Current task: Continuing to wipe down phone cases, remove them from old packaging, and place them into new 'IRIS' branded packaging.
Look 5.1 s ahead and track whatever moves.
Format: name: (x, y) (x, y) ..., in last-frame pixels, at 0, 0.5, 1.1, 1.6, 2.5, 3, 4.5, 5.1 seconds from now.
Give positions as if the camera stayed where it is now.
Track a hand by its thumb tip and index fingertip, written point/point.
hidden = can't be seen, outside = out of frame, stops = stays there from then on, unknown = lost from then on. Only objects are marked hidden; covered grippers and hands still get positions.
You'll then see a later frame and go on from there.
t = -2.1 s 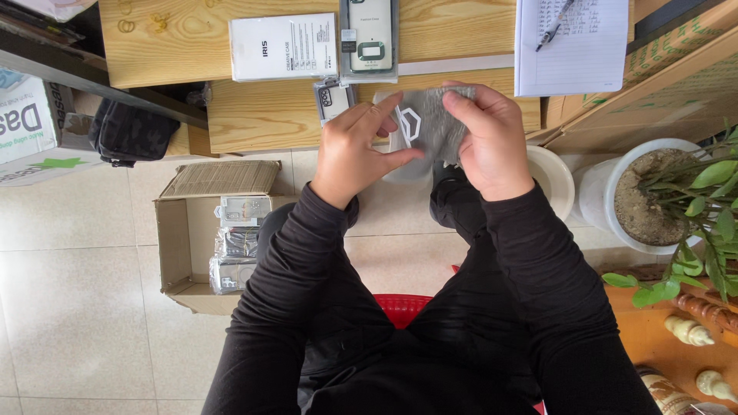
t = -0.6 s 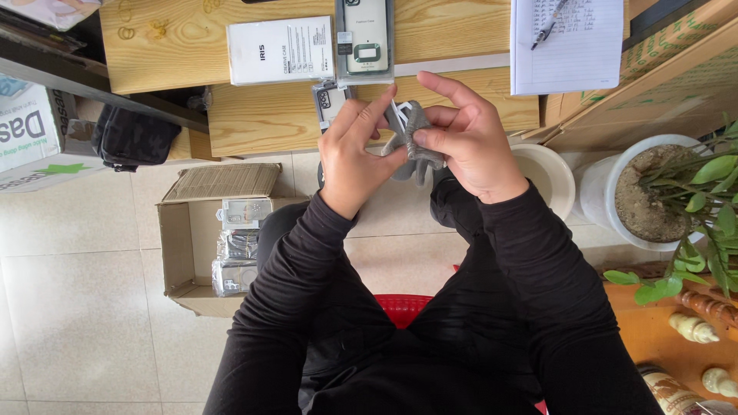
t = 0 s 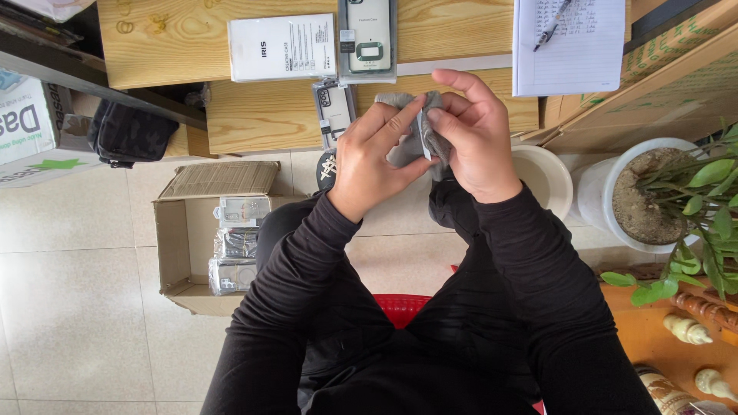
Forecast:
gray cleaning cloth: (415, 133) (420, 132) (424, 136) (423, 133) (426, 139) (421, 132) (421, 138) (416, 153)
white plastic hang tab: (423, 131) (405, 117) (407, 115) (415, 121) (410, 126) (406, 120) (419, 126) (420, 135)
left hand: (439, 160)/(422, 105) (406, 148)/(403, 100) (413, 146)/(401, 99) (418, 155)/(412, 100) (424, 163)/(406, 100) (424, 144)/(390, 95) (422, 164)/(417, 107) (437, 166)/(418, 105)
right hand: (430, 117)/(437, 83) (422, 140)/(426, 74) (422, 138)/(428, 95) (425, 136)/(424, 88) (422, 134)/(426, 88) (434, 112)/(425, 93) (423, 133)/(426, 88) (424, 119)/(418, 98)

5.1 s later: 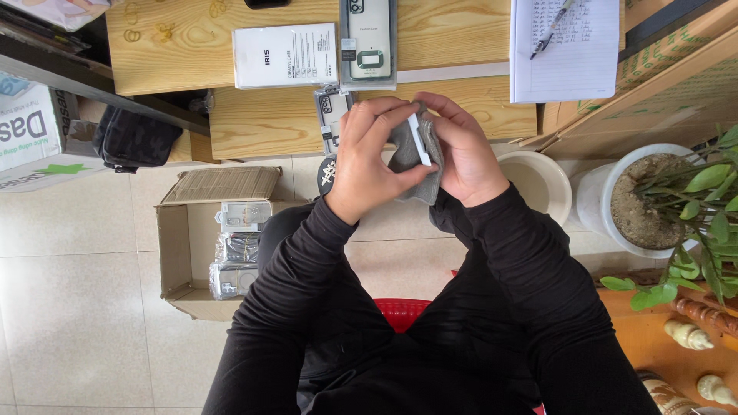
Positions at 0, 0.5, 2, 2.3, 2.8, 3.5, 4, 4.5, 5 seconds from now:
gray cleaning cloth: (415, 157) (413, 175) (390, 114) (446, 91) (456, 60) (445, 46) (439, 46) stops
white plastic hang tab: (419, 139) (411, 146) hidden (366, 94) (272, 73) (264, 69) (376, 113) (357, 94) (407, 116)
white IRIS phone case package: (285, 55) (285, 55) (285, 55) (285, 55) (280, 56) (269, 62) (393, 130) (395, 138) (394, 168)
left hand: (435, 170)/(417, 110) (415, 166)/(410, 133) (381, 114)/(384, 119) (366, 101)/(362, 101) (262, 78)/(262, 92) (260, 67)/(260, 75) (388, 130)/(377, 125) (367, 101)/(345, 90) (391, 118)/(398, 128)
right hand: (423, 124)/(417, 104) (417, 137)/(409, 121) (413, 127)/(413, 112) (483, 78)/(474, 76) (497, 50)/(478, 47) (481, 54)/(521, 57) (426, 96)/(428, 71) (427, 95)/(422, 92) (418, 103)/(413, 105)

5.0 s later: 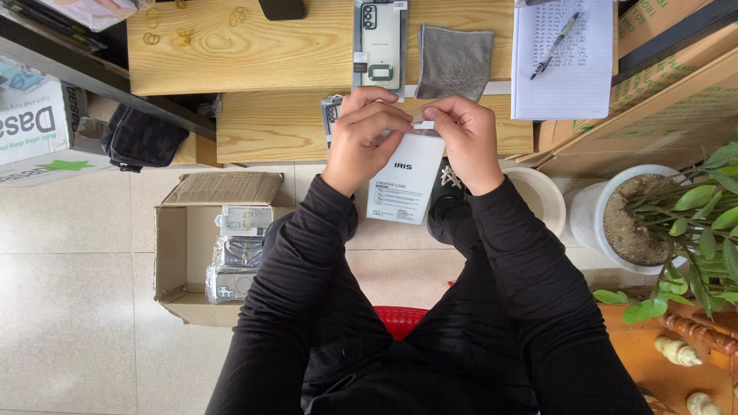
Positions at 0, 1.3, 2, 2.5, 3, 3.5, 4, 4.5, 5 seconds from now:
white plastic hang tab: (420, 124) (421, 121) (405, 114) (408, 116) (416, 96) (429, 81) (438, 93) (439, 99) (433, 98)
white IRIS phone case package: (405, 173) (408, 167) (396, 159) (396, 157) (403, 149) (407, 157) (406, 163) (409, 169) (405, 174)
left hand: (405, 126)/(412, 135) (400, 128)/(413, 133) (400, 121)/(388, 113) (390, 128)/(395, 120) (402, 132)/(397, 110) (396, 117)/(411, 101) (395, 151)/(428, 103) (397, 164)/(428, 104) (414, 151)/(430, 116)
right hand: (430, 113)/(425, 115) (432, 112)/(425, 113) (417, 134)/(423, 111) (426, 129)/(427, 117) (438, 117)/(433, 110) (435, 117)/(446, 100) (446, 128)/(438, 124) (438, 138)/(433, 134) (433, 126)/(445, 130)

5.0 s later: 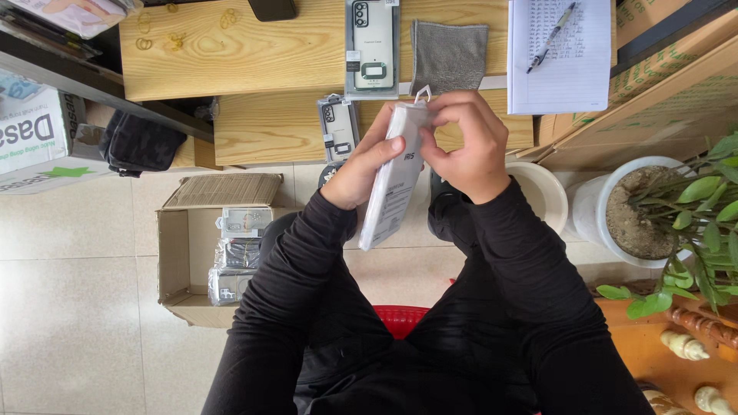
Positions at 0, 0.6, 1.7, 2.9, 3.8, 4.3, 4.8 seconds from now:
gray cleaning cloth: (449, 58) (449, 58) (449, 58) (449, 58) (449, 58) (472, 82) (400, 98)
white plastic hang tab: (422, 96) (427, 103) (417, 116) (416, 112) (330, 59) (354, 65) (351, 62)
white IRIS phone case package: (394, 174) (390, 178) (387, 186) (388, 185) (353, 138) (364, 142) (391, 167)
left hand: (404, 151)/(420, 114) (411, 159)/(421, 132) (408, 146)/(420, 108) (397, 147)/(418, 90) (293, 91)/(341, 69) (316, 95)/(364, 66) (367, 112)/(405, 91)
right hand: (423, 125)/(435, 128) (426, 129)/(449, 145) (414, 135)/(421, 131) (414, 137)/(433, 132) (462, 80)/(464, 88) (465, 85)/(472, 102) (398, 126)/(404, 74)

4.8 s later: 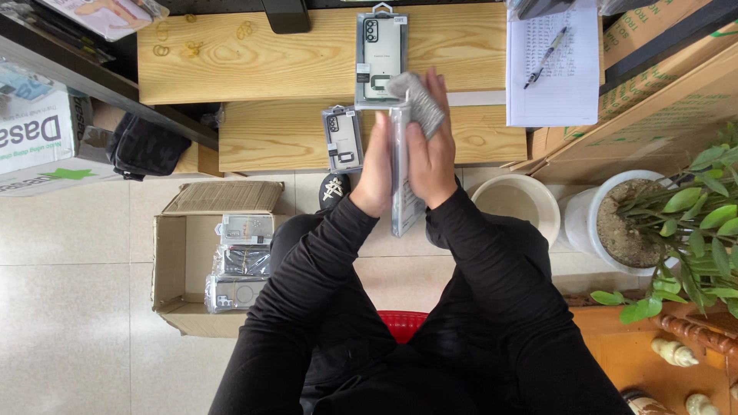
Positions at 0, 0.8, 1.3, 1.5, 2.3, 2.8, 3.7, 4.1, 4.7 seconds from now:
gray cleaning cloth: (420, 104) (389, 141) (370, 164) (404, 167) (441, 145) (421, 159) (482, 112) (487, 113) (478, 113)
white plastic hang tab: (371, 72) (369, 68) (279, 49) (307, 47) (377, 50) (344, 26) hidden hidden hidden
white IRIS phone case package: (402, 171) (379, 128) (322, 113) (336, 118) (384, 127) (363, 89) (385, 54) stops
left hand: (383, 118)/(416, 101) (335, 93)/(398, 86) (259, 83)/(313, 59) (305, 82)/(323, 63) (347, 97)/(336, 76) (331, 95)/(315, 72) (367, 68)/(358, 45) (384, 80)/(370, 53) (391, 121)/(379, 66)
right hand: (414, 130)/(419, 85) (374, 197)/(352, 158) (384, 197)/(362, 172) (424, 154)/(390, 146) (438, 147)/(430, 108) (430, 150)/(413, 121) (516, 105)/(496, 96) (523, 103)/(504, 94) (516, 102)/(497, 95)

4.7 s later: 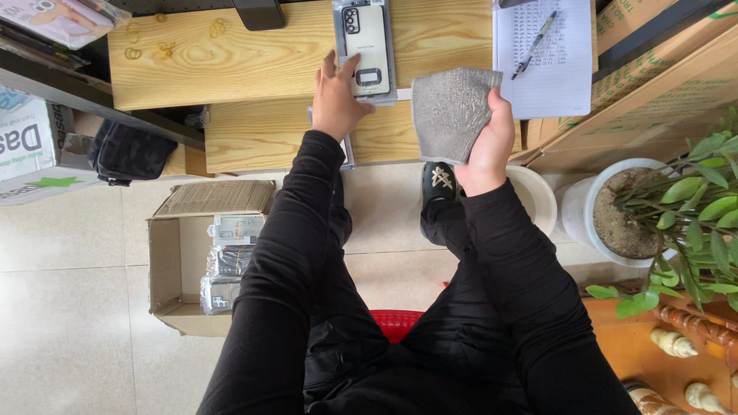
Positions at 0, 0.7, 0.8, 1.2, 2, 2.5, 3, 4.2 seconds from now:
gray cleaning cloth: (453, 113) (390, 121) (394, 114) (431, 113) (443, 104) (461, 109) (458, 107) (477, 124)
phone case in clear plastic packaging: (346, 152) (346, 152) (346, 152) (346, 152) (313, 129) (398, 140) (425, 155) (412, 181)
left hand: (373, 118)/(358, 61) (375, 101)/(371, 101) (376, 101)/(371, 101) (370, 113)/(365, 115) (350, 155)/(304, 143) (428, 200)/(366, 143) (407, 171)/(417, 140) (387, 244)/(413, 160)
right hand: (497, 98)/(477, 90) (415, 128)/(416, 124) (431, 123)/(433, 114) (457, 92)/(444, 86) (469, 81)/(467, 82) (482, 99)/(466, 102) (457, 121)/(442, 115) (492, 161)/(485, 131)

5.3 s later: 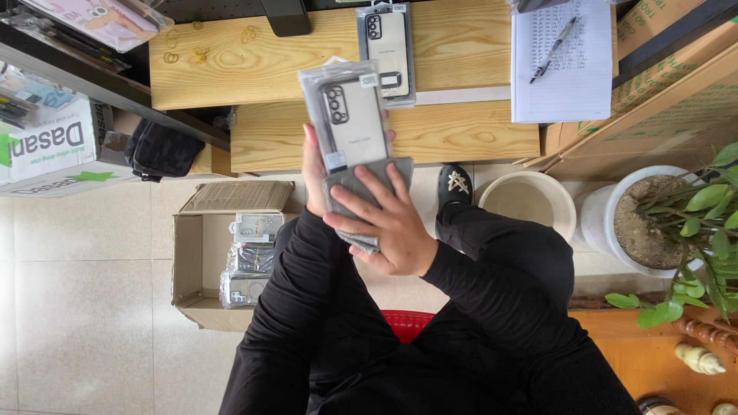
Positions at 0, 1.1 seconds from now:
gray cleaning cloth: (367, 203) (410, 148)
phone case in clear plastic packaging: (348, 133) (391, 173)
left hand: (301, 130)/(369, 114) (378, 154)/(414, 146)
right hand: (350, 255)/(323, 223) (387, 200)/(378, 153)

